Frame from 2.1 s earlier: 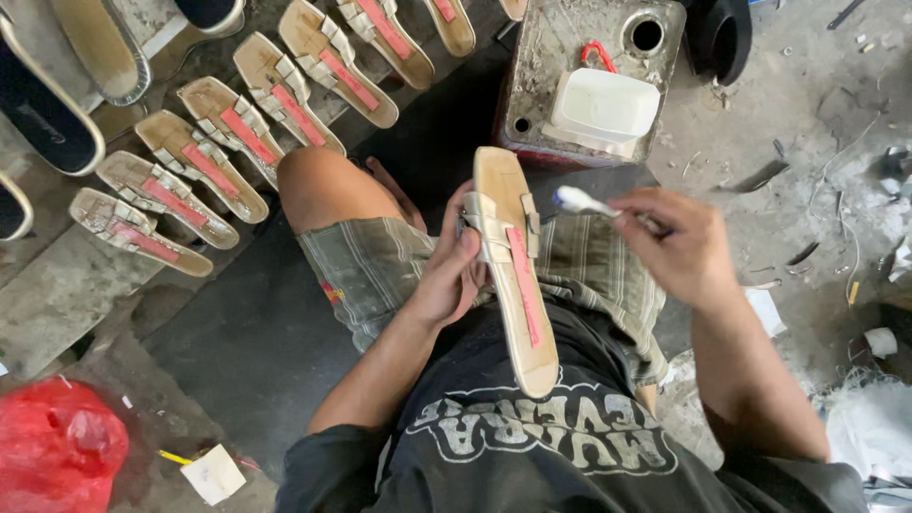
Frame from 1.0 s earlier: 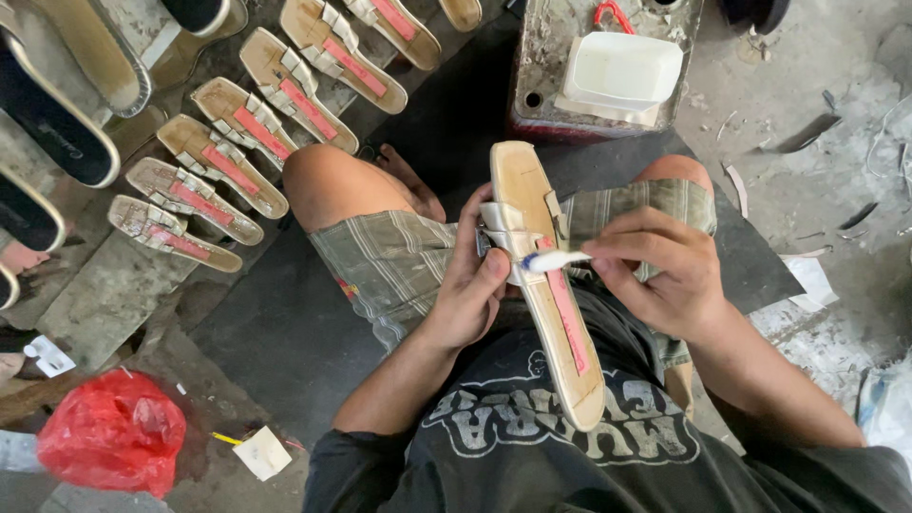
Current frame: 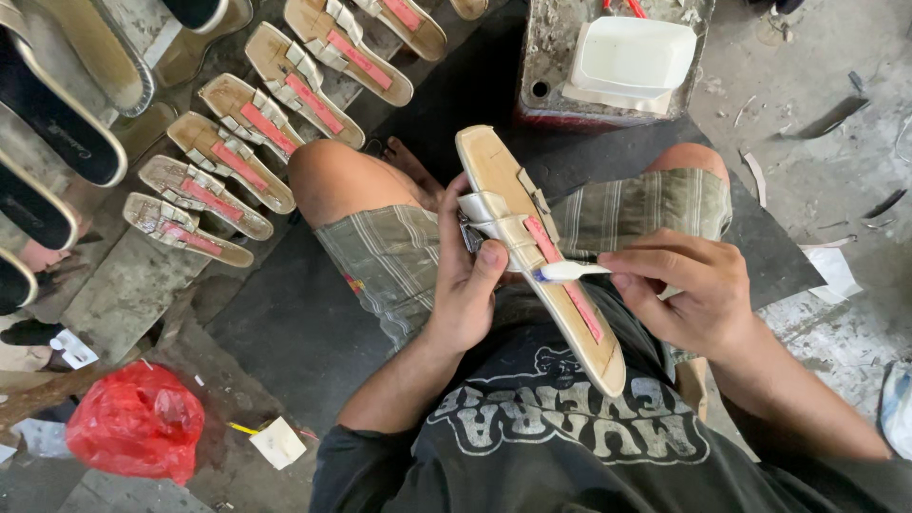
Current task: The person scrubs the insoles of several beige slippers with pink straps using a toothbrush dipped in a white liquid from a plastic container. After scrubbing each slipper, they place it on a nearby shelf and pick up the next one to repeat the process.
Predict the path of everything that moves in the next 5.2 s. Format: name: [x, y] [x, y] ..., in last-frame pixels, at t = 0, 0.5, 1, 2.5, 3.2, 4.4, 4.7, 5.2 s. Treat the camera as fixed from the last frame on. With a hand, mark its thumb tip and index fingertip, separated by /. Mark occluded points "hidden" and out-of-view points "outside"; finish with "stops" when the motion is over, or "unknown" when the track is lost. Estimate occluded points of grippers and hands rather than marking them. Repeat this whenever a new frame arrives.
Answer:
white and blue toothbrush: [596, 269] [590, 264] [667, 333] [562, 253] [564, 260] [606, 144] [590, 177] [577, 224]
beige slipper with pink strip: [540, 261] [538, 258] [559, 207] [518, 226] [507, 202] [537, 233] [525, 220] [507, 201]
left hand: [494, 243]/[470, 175] [489, 240]/[468, 171] [479, 188]/[466, 145] [535, 221]/[489, 213] [514, 198]/[481, 178] [513, 273]/[524, 171] [502, 263]/[512, 157] [490, 251]/[488, 143]
right hand: [618, 267]/[608, 256] [612, 263]/[605, 254] [608, 272]/[638, 256] [584, 254]/[571, 243] [575, 267]/[572, 255] [614, 150]/[619, 137] [603, 181]/[604, 169] [585, 222]/[588, 214]

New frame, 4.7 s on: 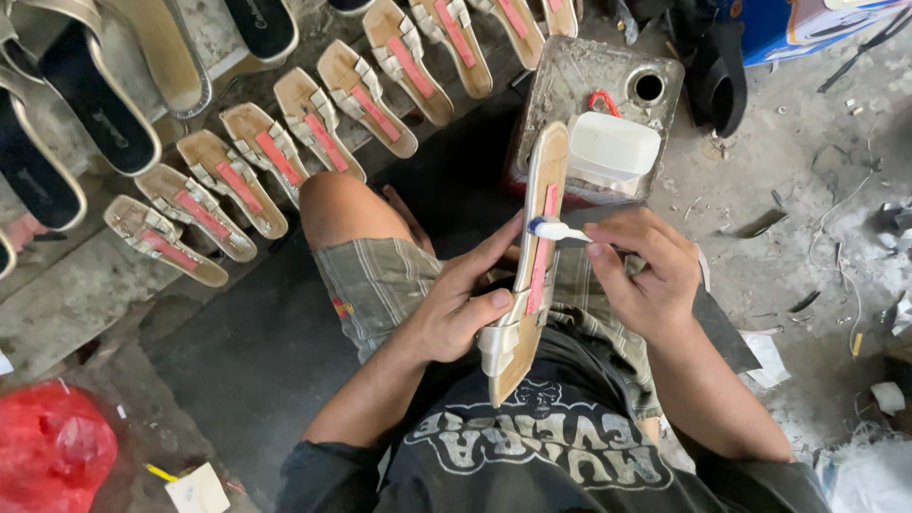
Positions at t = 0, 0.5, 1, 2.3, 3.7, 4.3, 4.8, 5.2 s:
white and blue toothbrush: [584, 237] [570, 275] [568, 291] [628, 159] [567, 274] [568, 293] [562, 313] [561, 281]
beige slipper with pink strip: [530, 264] [517, 245] [513, 235] [502, 261] [519, 234] [515, 233] [511, 229] [506, 236]
left hand: [509, 297]/[523, 211] [500, 285]/[506, 196] [497, 278]/[494, 193] [469, 246]/[501, 234] [498, 251]/[506, 276] [489, 243]/[507, 267] [481, 234]/[502, 260] [465, 239]/[492, 251]
right hand: [594, 242]/[597, 231] [576, 275]/[581, 267] [578, 291]/[578, 285] [635, 169]/[630, 159] [583, 282]/[578, 269] [585, 297]/[579, 285] [574, 312]/[572, 302] [576, 295]/[574, 283]

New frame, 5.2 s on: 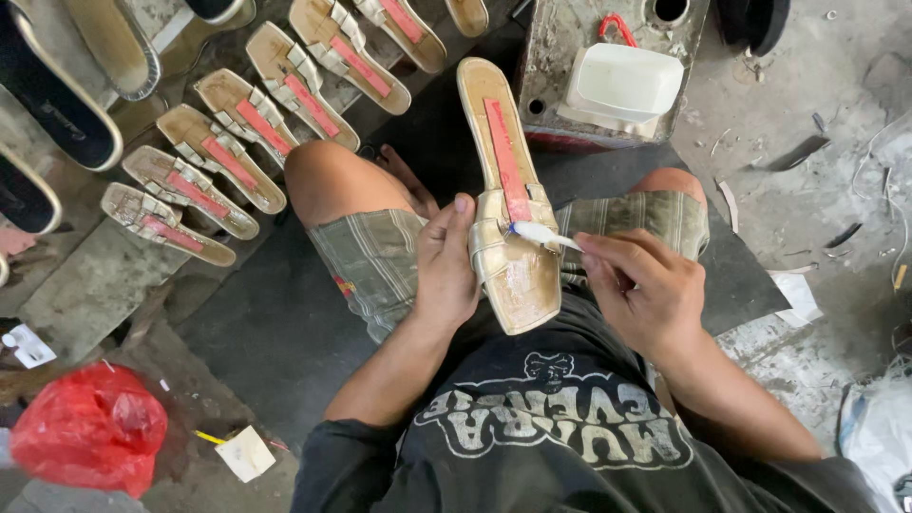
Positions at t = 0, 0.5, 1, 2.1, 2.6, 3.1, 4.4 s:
white and blue toothbrush: [570, 244] [575, 264] [573, 185] [525, 144] [552, 141] [552, 136] [554, 154]
beige slipper with pink strip: [507, 197] [484, 193] [480, 217] [129, 263] [131, 222] [134, 263] [133, 235]
left hand: [463, 202]/[494, 214] [431, 208]/[462, 195] [516, 272]/[508, 226] [178, 246]/[94, 274] [169, 213]/[108, 242] [44, 293]/[37, 311] [164, 220]/[107, 254]
right hand: [587, 258]/[584, 246] [598, 262]/[594, 251] [579, 182]/[556, 160] [508, 138]/[511, 147] [533, 138]/[540, 151] [523, 124]/[526, 137] [533, 152]/[537, 160]

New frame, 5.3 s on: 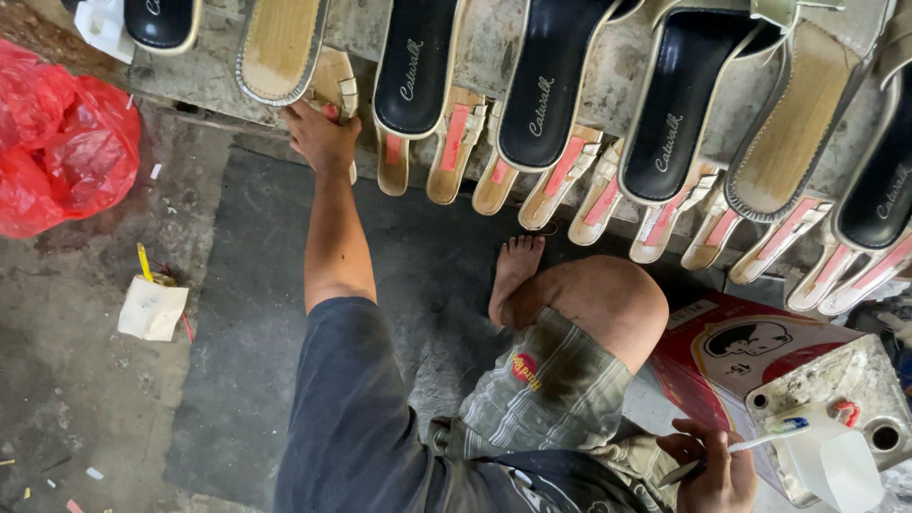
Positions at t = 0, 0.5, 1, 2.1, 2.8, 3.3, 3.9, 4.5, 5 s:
white and blue toothbrush: [735, 447] [732, 445] [731, 444] [809, 491] outside [848, 492] outside outside outside
beige slipper with pink strip: [338, 103] [339, 101] [336, 102] [360, 148] stops
beige slipper with pink strip: [161, 23] [161, 23] [161, 23] [783, 334] [727, 506] [753, 504] [811, 510] outside outside
left hand: [360, 123]/[289, 90] [363, 122]/[299, 79] [362, 125]/[293, 80] [650, 380]/[663, 378] [773, 474]/[760, 442] outside/[767, 461] outside outside outside
right hand: [721, 432]/[705, 431] [718, 430]/[704, 427] [719, 429]/[706, 426] [767, 495]/[773, 471] outside [839, 503]/[831, 490] outside outside outside

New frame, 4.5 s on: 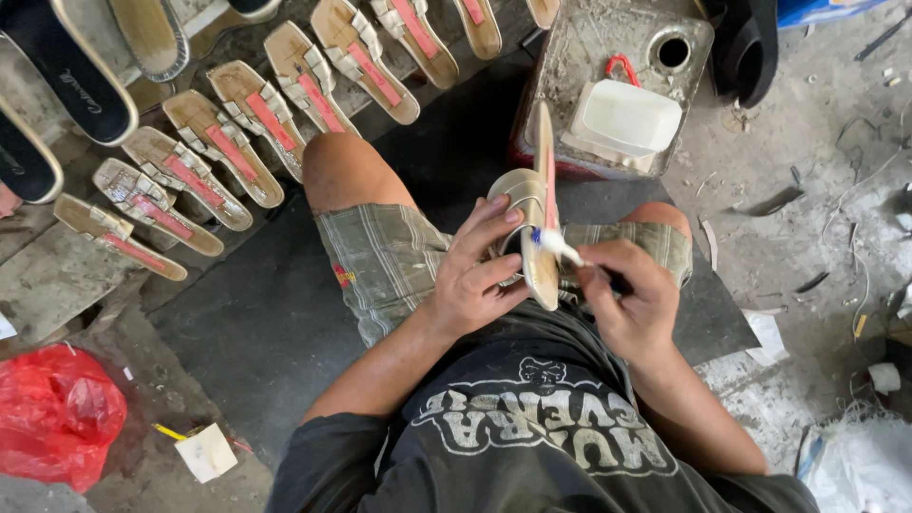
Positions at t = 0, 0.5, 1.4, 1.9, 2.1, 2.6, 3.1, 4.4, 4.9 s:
white and blue toothbrush: [574, 256] [582, 265] [593, 271] [600, 268] [601, 276] [609, 298] [665, 119] [587, 280] [585, 280]
beige slipper with pink strip: [542, 208] [556, 241] [560, 267] [578, 294] [578, 307] [578, 314] [521, 262] [548, 298] [550, 300]
left hand: [545, 286]/[520, 253] [549, 304]/[527, 240] [555, 332]/[536, 213] [553, 341]/[540, 211] [547, 340]/[538, 211] [541, 337]/[543, 208] [461, 211]/[513, 212] [518, 288]/[512, 205] [510, 275]/[504, 202]
right hand: [592, 266]/[587, 255] [593, 273]/[593, 263] [603, 276]/[607, 266] [611, 269]/[615, 262] [612, 276]/[617, 268] [621, 288]/[624, 281] [670, 127]/[668, 111] [594, 277]/[594, 268] [594, 277]/[595, 269]

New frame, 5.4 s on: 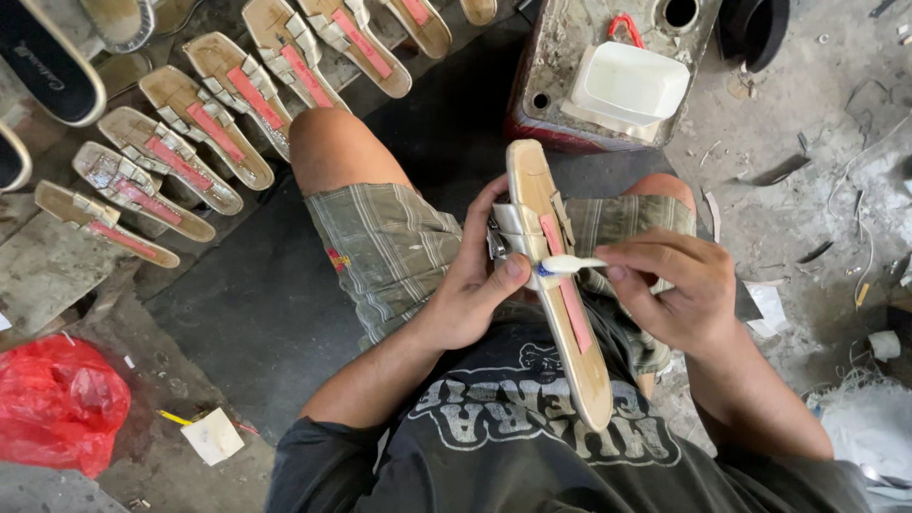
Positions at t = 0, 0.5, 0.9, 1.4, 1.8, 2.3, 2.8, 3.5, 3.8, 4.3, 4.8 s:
white and blue toothbrush: [596, 262] [600, 276] [597, 266] [634, 343] [672, 211] [674, 80] [624, 206] [575, 267] [576, 279] [585, 262] [588, 230]
beige slipper with pink strip: [557, 282] [551, 270] [551, 269] [538, 229] [567, 183] [502, 199] [509, 221] [524, 215] [519, 207] [540, 216] [558, 222]
left hand: [517, 260]/[504, 178] [508, 249]/[488, 172] [506, 245]/[488, 174] [473, 183]/[480, 158] [546, 215]/[512, 147] [532, 232]/[478, 169] [518, 220]/[486, 209] [522, 216]/[501, 207] [515, 208]/[495, 196] [548, 247]/[530, 186] [562, 282]/[545, 184]
right hand: [615, 263]/[609, 251] [619, 275]/[614, 263] [617, 267]/[616, 259] [594, 322]/[622, 289] [624, 211]/[647, 186] [666, 95]/[662, 89] [634, 221]/[624, 203] [584, 273]/[583, 260] [586, 286]/[586, 273] [593, 269]/[592, 259] [592, 238]/[599, 231]

